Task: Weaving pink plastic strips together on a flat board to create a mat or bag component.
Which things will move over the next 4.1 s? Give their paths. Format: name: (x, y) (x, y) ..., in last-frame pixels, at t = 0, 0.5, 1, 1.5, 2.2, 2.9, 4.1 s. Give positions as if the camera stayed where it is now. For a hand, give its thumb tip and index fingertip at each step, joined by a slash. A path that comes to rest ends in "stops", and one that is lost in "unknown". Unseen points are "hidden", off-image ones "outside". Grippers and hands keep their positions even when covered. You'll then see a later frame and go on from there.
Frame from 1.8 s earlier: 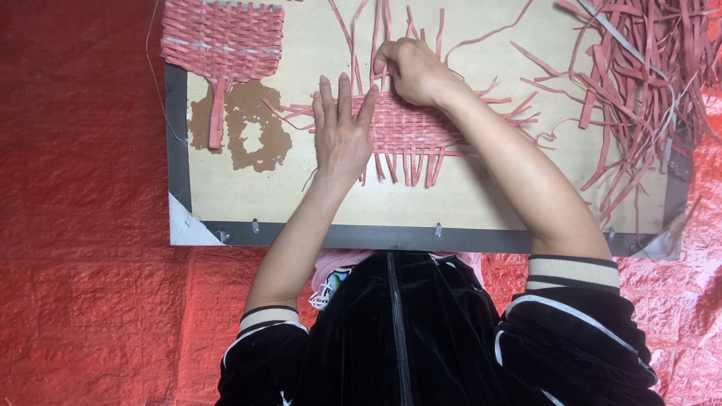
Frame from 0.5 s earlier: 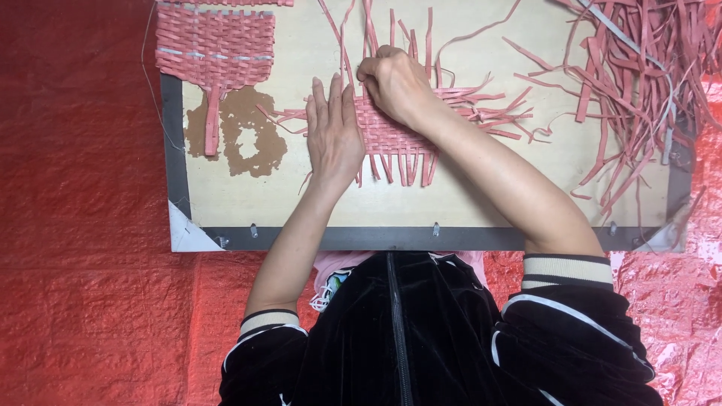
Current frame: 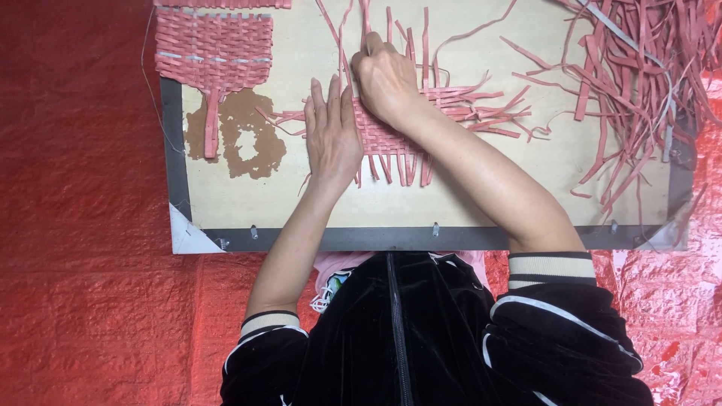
thin pink plastic strip: (341, 50) (341, 50) (341, 50) (345, 50) (355, 71) (374, 77) (388, 80)
right hand: (367, 70)/(368, 65) (369, 77)/(365, 66) (374, 77)/(366, 81) (366, 77)/(355, 63) (365, 74)/(360, 66) (380, 54)/(369, 53) (419, 74)/(397, 75)

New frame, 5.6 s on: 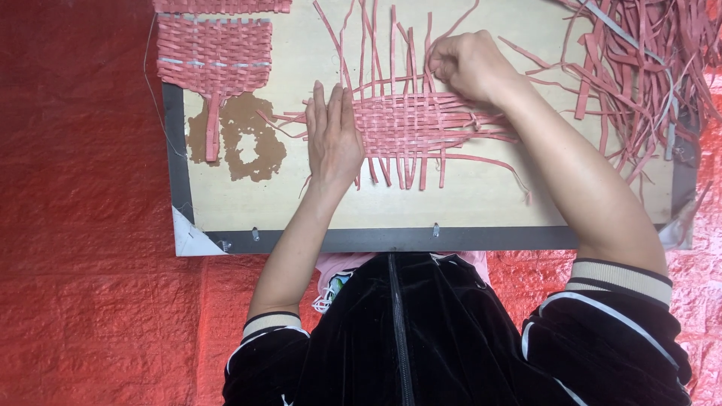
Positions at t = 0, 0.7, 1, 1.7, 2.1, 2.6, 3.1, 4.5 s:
right hand: (440, 70)/(434, 69) (443, 71)/(433, 77) (445, 78)/(431, 68) (421, 90)/(411, 80) (408, 79)/(406, 79) (400, 84)/(399, 84) (448, 77)/(436, 74) (439, 75)/(433, 64)

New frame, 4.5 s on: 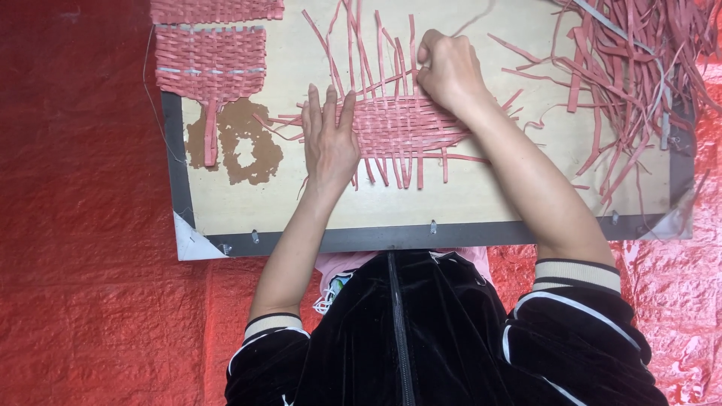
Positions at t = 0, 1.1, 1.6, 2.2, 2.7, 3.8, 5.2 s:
thin pink plastic strip: (395, 78) (378, 88) (382, 91) (396, 85) (395, 82) (388, 90) (400, 81)
left hand: (346, 127)/(351, 93) (341, 128)/(334, 89) (347, 128)/(357, 96) (348, 126)/(359, 96) (349, 127)/(359, 96) (347, 128)/(352, 93) (340, 128)/(353, 91)
right hand: (433, 72)/(427, 62) (389, 81)/(386, 75) (395, 87)/(387, 87) (455, 73)/(456, 74) (430, 72)/(419, 63) (401, 83)/(399, 83) (447, 106)/(433, 83)

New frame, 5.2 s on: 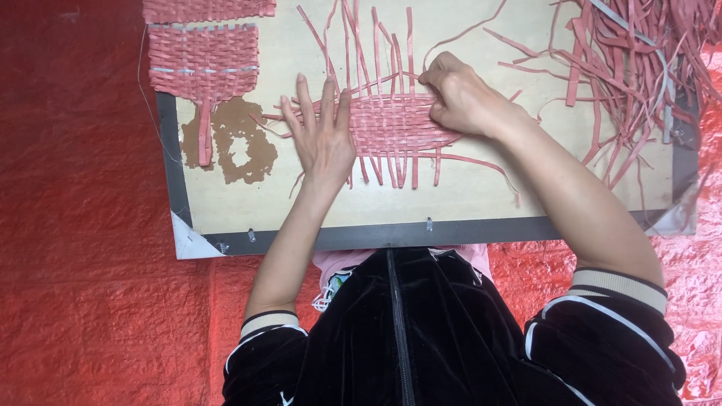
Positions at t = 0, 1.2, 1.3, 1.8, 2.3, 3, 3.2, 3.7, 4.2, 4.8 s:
unfinished pink woven mat: (384, 125) (376, 129) (374, 128) (376, 129) (376, 128) (376, 127) (375, 128) (373, 129) (371, 133) (371, 134)
thin pink plastic strip: (394, 76) (379, 89) (379, 92) (383, 90) (383, 87) (383, 87) (384, 87) (383, 89) stops
left hand: (335, 124)/(346, 86) (357, 114)/(364, 86) (356, 115)/(367, 85) (379, 119)/(375, 87) (374, 114)/(368, 86) (370, 114)/(368, 81) (371, 115)/(370, 83) (373, 116)/(370, 86) (372, 116)/(370, 92) (369, 120)/(372, 96)
right hand: (442, 100)/(427, 77) (431, 138)/(392, 78) (430, 136)/(391, 82) (416, 152)/(394, 72) (413, 147)/(399, 84) (447, 144)/(414, 97) (434, 148)/(403, 94) (408, 117)/(405, 99) (425, 156)/(413, 118) (422, 154)/(408, 129)

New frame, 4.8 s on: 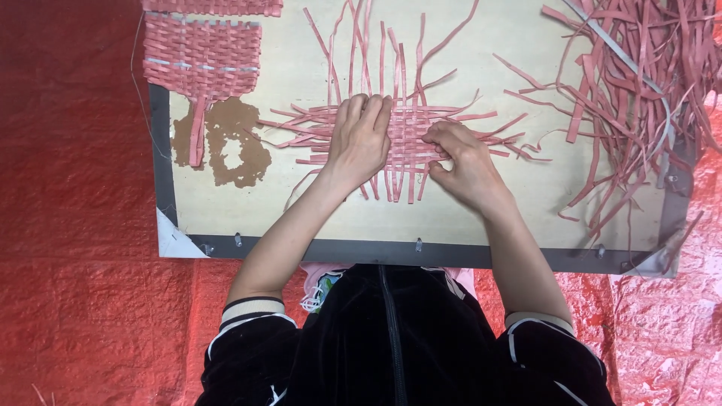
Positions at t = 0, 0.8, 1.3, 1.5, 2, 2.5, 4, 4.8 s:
unfinished pink woven mat: (386, 139) (390, 139) (388, 140) (389, 138) (387, 137) (384, 135) (379, 136) (373, 130)
thin pink plastic strip: (400, 98) (405, 97) (405, 100) (407, 103) (405, 105) (402, 103) (395, 102) (383, 96)
left hand: (385, 125)/(392, 100) (399, 116)/(415, 90) (400, 119)/(419, 97) (399, 121)/(417, 102) (400, 122)/(416, 109) (402, 123)/(415, 103) (404, 122)/(415, 105) (350, 110)/(361, 88)
right hand: (436, 165)/(425, 139) (438, 165)/(428, 150) (436, 167)/(427, 155) (436, 166)/(427, 154) (433, 165)/(426, 143) (429, 163)/(424, 148) (423, 130)/(423, 108) (408, 104)/(400, 88)

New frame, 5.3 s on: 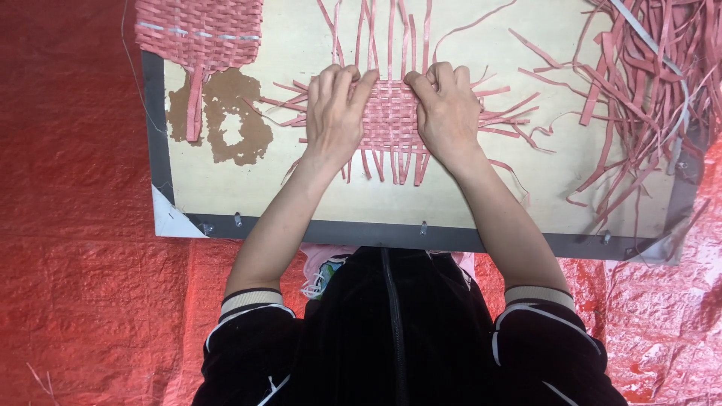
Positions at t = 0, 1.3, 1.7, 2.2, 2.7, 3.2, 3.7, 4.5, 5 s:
left hand: (357, 91)/(371, 71) (363, 103)/(371, 70) (363, 100)/(366, 70) (365, 104)/(373, 73) (361, 106)/(371, 71) (326, 92)/(346, 56) (353, 103)/(370, 86) (332, 148)/(331, 139) (339, 151)/(334, 125)
right hand: (421, 87)/(408, 75) (420, 87)/(409, 67) (414, 90)/(409, 68) (410, 91)/(407, 70) (393, 144)/(409, 74) (393, 152)/(412, 73) stops

